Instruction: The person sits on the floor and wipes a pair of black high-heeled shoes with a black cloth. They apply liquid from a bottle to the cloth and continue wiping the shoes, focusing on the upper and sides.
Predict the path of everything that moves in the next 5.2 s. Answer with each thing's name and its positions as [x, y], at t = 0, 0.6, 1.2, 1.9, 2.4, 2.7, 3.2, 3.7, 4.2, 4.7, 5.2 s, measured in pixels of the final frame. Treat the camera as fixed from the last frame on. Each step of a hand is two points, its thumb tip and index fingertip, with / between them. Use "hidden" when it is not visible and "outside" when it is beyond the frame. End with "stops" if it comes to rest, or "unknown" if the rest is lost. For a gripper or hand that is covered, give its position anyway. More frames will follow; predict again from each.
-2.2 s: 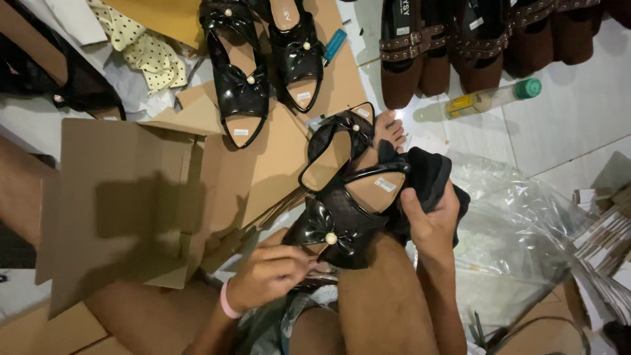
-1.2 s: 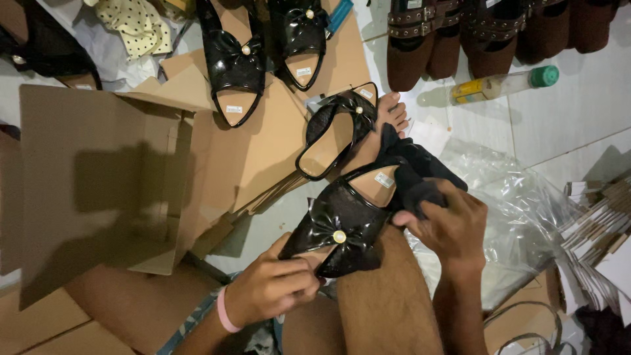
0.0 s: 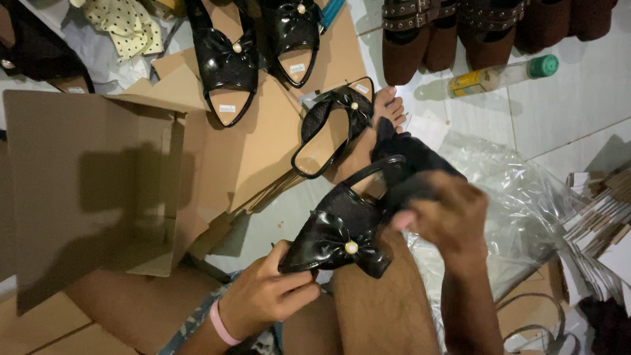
black wiping cloth: [412, 173] [428, 175] [432, 170] [453, 171] [442, 158] [440, 163] [440, 164] [439, 165] [438, 169] [435, 172] [435, 176]
black glossy shoe with pearl bow: [337, 229] [355, 240] [357, 235] [367, 224] [367, 225] [373, 232] [377, 237] [382, 240] [387, 248] stops
left hand: [303, 290]/[310, 288] [316, 281]/[323, 276] [320, 270]/[322, 267] [341, 271]/[338, 248] [377, 213]/[365, 158] [385, 219]/[369, 163] [389, 224]/[374, 167] [391, 230]/[375, 173] [392, 234]/[376, 176] [394, 242]/[381, 183] [394, 242]/[373, 181]
right hand: [388, 214]/[414, 201] [419, 211]/[451, 200] [423, 192]/[451, 198] [434, 182]/[447, 181] [414, 170]/[424, 166] [418, 196]/[446, 202] [434, 208]/[444, 204] [437, 200]/[449, 204] [441, 209]/[450, 209] [439, 220]/[452, 214] [436, 224]/[447, 223]

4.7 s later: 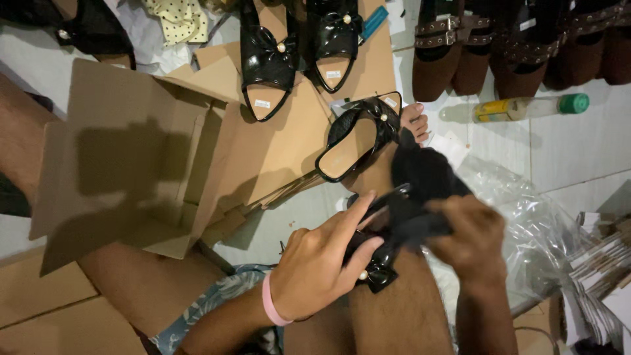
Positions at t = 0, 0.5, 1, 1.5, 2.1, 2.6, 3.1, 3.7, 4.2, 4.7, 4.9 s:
black wiping cloth: [422, 189] [421, 193] [427, 199] [438, 192] [440, 184] [440, 183] [388, 216] [413, 190] [409, 213] [534, 281] [616, 326]
black glossy shoe with pearl bow: [371, 251] [369, 253] [375, 254] [378, 249] [355, 245] [387, 198] [478, 187] [508, 210] [481, 227] [473, 207] [448, 228]
black glossy shoe with pearl bow: [357, 136] [357, 136] [357, 136] [357, 136] [357, 136] [378, 132] [467, 143] [514, 189] [477, 200] [439, 182] [443, 219]
left hand: [375, 245]/[369, 192] [375, 245]/[363, 189] [368, 246]/[367, 200] [369, 241]/[370, 204] [373, 223]/[364, 177] [361, 152]/[342, 110] [443, 143]/[436, 99] [489, 208]/[495, 144] [480, 202]/[466, 163] [477, 181]/[459, 182] [436, 197]/[414, 198]
right hand: [421, 233]/[433, 229] [418, 236]/[428, 236] [423, 233]/[436, 238] [432, 212]/[459, 232] [401, 196]/[400, 197] [454, 207]/[449, 203] [511, 223]/[505, 224] [479, 291]/[475, 288] [496, 316]/[495, 315] outside outside

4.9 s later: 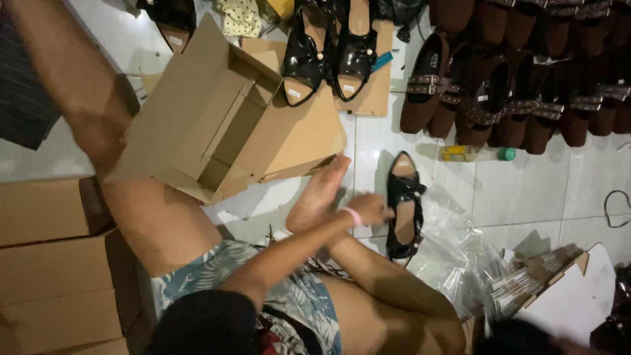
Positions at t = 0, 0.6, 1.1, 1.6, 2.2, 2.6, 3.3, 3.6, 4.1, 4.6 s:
black wiping cloth: [518, 337] [444, 209] [444, 213] [449, 248] [435, 247] [437, 249] [429, 238] [430, 240] [431, 238] [439, 228]
clear bottle with green cap: [477, 154] [477, 154] [485, 155] [415, 216] [382, 235] [393, 252] [376, 209] [374, 211] [378, 203] [497, 227]
left hand: [399, 214]/[380, 214] [331, 31]/[274, 5] [327, 48]/[308, 19] [435, 189]/[441, 167] [401, 213]/[411, 204] [404, 215]/[416, 208] [387, 217]/[390, 191] [385, 221]/[390, 186] [379, 163]/[369, 140] [319, 23]/[277, 11]
right hand: [582, 319]/[592, 329] [479, 142]/[512, 153] [488, 144]/[525, 148] [408, 199]/[420, 186] [377, 219]/[374, 217] [396, 235]/[379, 214] [370, 207]/[384, 196] [367, 203]/[388, 197] [416, 194]/[432, 195] [509, 236]/[505, 232]

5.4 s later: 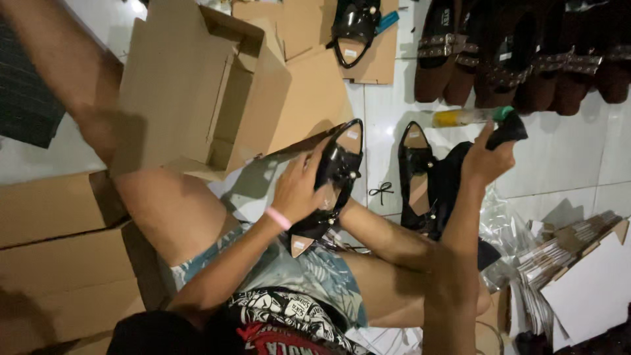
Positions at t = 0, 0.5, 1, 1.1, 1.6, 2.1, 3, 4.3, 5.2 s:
black wiping cloth: [456, 182] [462, 213] [454, 227] [455, 227] [435, 223] [425, 225] [426, 226] [431, 225] [431, 217]
black glossy shoe with pearl bow: [341, 166] [339, 140] [351, 171] [352, 170] [362, 184] [367, 191] [372, 210] [374, 220] [357, 217]
black glossy shoe with pearl bow: [314, 219] [315, 219] [333, 229] [331, 192] stops
left hand: [323, 187]/[317, 151] [326, 153]/[329, 135] [336, 184]/[340, 151] [340, 184]/[340, 149] [355, 191]/[348, 147] [362, 193]/[366, 170] [368, 215]/[376, 209] [361, 211]/[360, 192] [327, 220]/[364, 194]
right hand: [490, 125]/[498, 127] [520, 218]/[494, 206] [454, 240]/[445, 229] [454, 231]/[438, 218] [394, 231]/[399, 230] [362, 247]/[379, 241] [371, 251]/[387, 246] [399, 266]/[406, 259] [394, 234]/[417, 235]

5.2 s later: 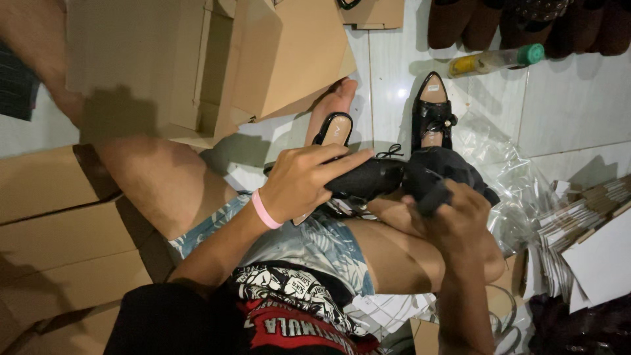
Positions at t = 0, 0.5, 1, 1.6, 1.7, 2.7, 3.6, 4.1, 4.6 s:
black wiping cloth: [444, 177] [439, 180] [443, 188] [430, 187] stops
black glossy shoe with pearl bow: [357, 177] [351, 179] [362, 179] [365, 163] [371, 164] [369, 165] [367, 162] [370, 167] [370, 169]
left hand: [328, 184]/[367, 153] [330, 179]/[365, 158] [334, 171]/[349, 153] [338, 159]/[347, 138] [340, 160]/[350, 137] [360, 172]/[344, 127] [344, 169]/[341, 129] [343, 175]/[349, 136] [343, 181]/[354, 142]
right hand: [402, 197]/[427, 197] [394, 201]/[417, 207] [393, 229]/[402, 224] [351, 216]/[376, 226] [354, 204]/[374, 221] [361, 225]/[384, 226] [355, 233]/[381, 237] [363, 204]/[395, 223] [359, 202]/[392, 211]

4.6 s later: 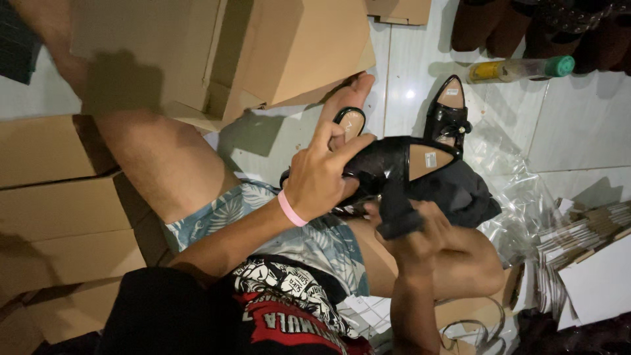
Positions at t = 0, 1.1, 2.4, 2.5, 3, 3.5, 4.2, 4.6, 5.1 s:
black wiping cloth: [439, 197] [451, 183] [475, 159] [477, 163] [476, 148] [488, 163] [444, 192] stops
clear bottle with green cap: [521, 69] [521, 69] [558, 112] [590, 130] [534, 85] [529, 78] stops
black glossy shoe with pearl bow: [383, 170] [332, 84] [323, 90] stops
black glossy shoe with pearl bow: [346, 124] [346, 124] [322, 200] [336, 207] [358, 180] [362, 170] [362, 161] [365, 164] [372, 168]
left hand: [352, 179]/[369, 139] [308, 97]/[305, 58] [347, 153]/[340, 138] [355, 165]/[353, 162] [350, 204]/[354, 145] [353, 189]/[351, 122] [346, 184]/[343, 119] [343, 186]/[344, 122] [353, 191]/[351, 126]
right hand: [367, 202]/[400, 215] [469, 170]/[472, 178] [602, 142]/[575, 138] [608, 152]/[577, 141] [582, 70]/[610, 87] [533, 143]/[521, 143] [379, 211]/[406, 210] [392, 198]/[409, 204] [370, 221]/[403, 219]

